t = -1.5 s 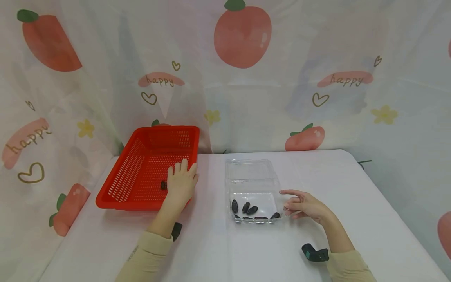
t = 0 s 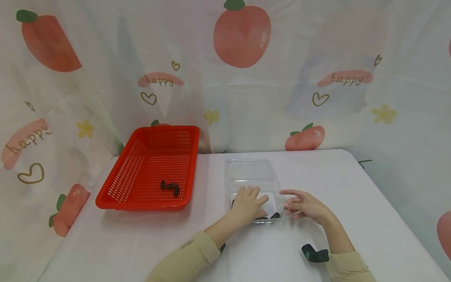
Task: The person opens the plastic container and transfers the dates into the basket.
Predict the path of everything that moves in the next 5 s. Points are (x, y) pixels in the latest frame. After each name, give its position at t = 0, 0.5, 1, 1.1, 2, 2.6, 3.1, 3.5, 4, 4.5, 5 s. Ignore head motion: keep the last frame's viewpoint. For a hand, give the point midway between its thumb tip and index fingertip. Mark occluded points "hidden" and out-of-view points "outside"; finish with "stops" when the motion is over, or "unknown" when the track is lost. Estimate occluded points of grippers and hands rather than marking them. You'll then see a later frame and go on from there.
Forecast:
dark date: (276, 215) (276, 215) (276, 216) (274, 211) (270, 206) (270, 201) (256, 189) (233, 178) (201, 166) (172, 165) (154, 172)
left hand: (274, 207) (280, 208) (280, 210) (280, 209) (276, 205) (275, 202) (261, 190) (238, 179) (206, 169) (180, 167) (161, 173)

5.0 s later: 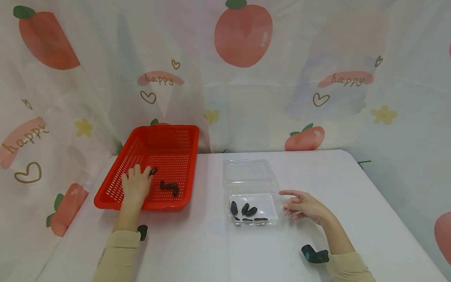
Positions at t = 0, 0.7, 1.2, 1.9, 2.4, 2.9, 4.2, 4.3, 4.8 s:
dark date: (153, 172) (153, 179) (152, 193) stops
dark date: (252, 211) (252, 211) (252, 211) (252, 211) (252, 211) (252, 211) (253, 207) (253, 207) (255, 200)
left hand: (160, 172) (160, 179) (161, 178) (198, 168) (232, 183) (255, 200) (260, 206) (260, 206) (261, 200)

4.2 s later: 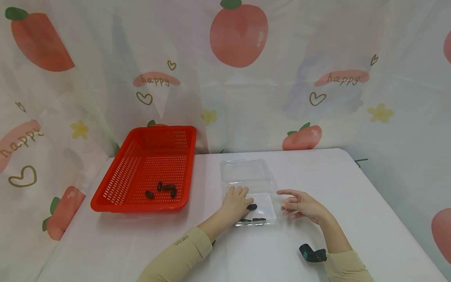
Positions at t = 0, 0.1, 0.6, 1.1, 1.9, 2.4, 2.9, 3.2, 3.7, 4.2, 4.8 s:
dark date: (252, 207) (252, 207) (253, 200) (242, 186) (200, 168) (178, 165) (176, 172) (177, 175) (179, 186) stops
left hand: (258, 206) (258, 206) (259, 200) (246, 186) (205, 170) (185, 167) (182, 173) (183, 175) (185, 176) (188, 170) (211, 170)

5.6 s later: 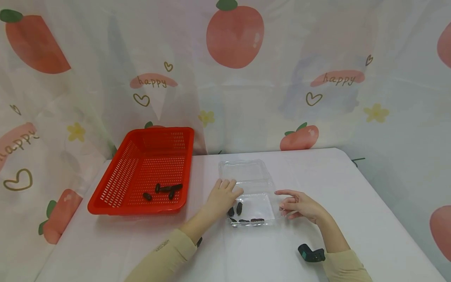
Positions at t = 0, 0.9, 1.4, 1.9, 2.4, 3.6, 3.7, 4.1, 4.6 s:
dark date: (239, 208) (239, 208) (242, 209) (244, 204) (244, 196) (194, 174) (188, 173) (172, 176) (164, 184)
left hand: (246, 196) (250, 204) (249, 205) (251, 203) (250, 194) (200, 176) (194, 175) (178, 178) (172, 183)

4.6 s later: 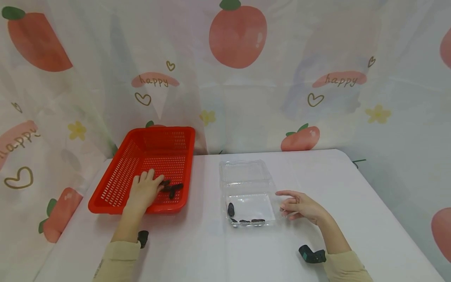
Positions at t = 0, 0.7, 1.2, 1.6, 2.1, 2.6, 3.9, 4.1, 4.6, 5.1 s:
dark date: (165, 183) (164, 190) (162, 193) stops
left hand: (173, 183) (171, 188) (173, 183) (190, 174) (218, 181) (236, 192) (245, 203) stops

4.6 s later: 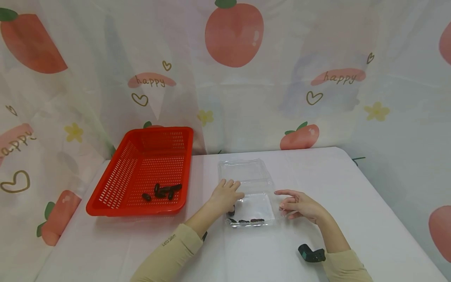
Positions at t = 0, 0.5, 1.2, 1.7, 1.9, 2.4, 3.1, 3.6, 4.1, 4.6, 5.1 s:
dark date: (231, 211) (231, 211) (231, 211) (231, 211) (231, 211) (230, 214) (238, 208) (239, 208) (239, 208) (245, 197) (238, 182)
left hand: (245, 202) (243, 204) (244, 203) (245, 201) (246, 200) (241, 202) (245, 205) (246, 206) (242, 207) (250, 196) (241, 182)

